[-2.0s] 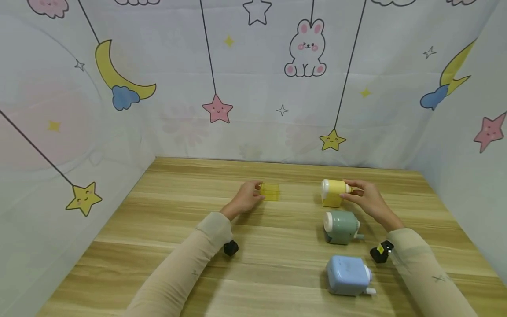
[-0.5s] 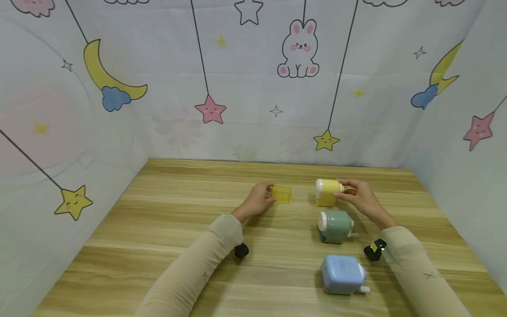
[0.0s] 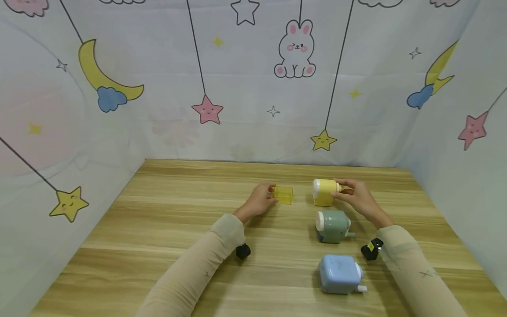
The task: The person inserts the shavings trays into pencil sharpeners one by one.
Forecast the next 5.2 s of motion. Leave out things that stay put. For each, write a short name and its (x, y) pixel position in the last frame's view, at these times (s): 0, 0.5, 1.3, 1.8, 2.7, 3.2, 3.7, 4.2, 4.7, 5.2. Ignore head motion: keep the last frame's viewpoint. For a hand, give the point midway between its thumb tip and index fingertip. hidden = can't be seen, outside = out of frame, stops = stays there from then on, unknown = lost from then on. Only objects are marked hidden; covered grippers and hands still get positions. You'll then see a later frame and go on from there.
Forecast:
translucent yellow shavings tray: (284, 195) (288, 195) (296, 196) (299, 195) (303, 195) (305, 196) stops
left hand: (272, 191) (277, 191) (285, 192) (288, 192) (292, 192) (293, 192) (295, 193) stops

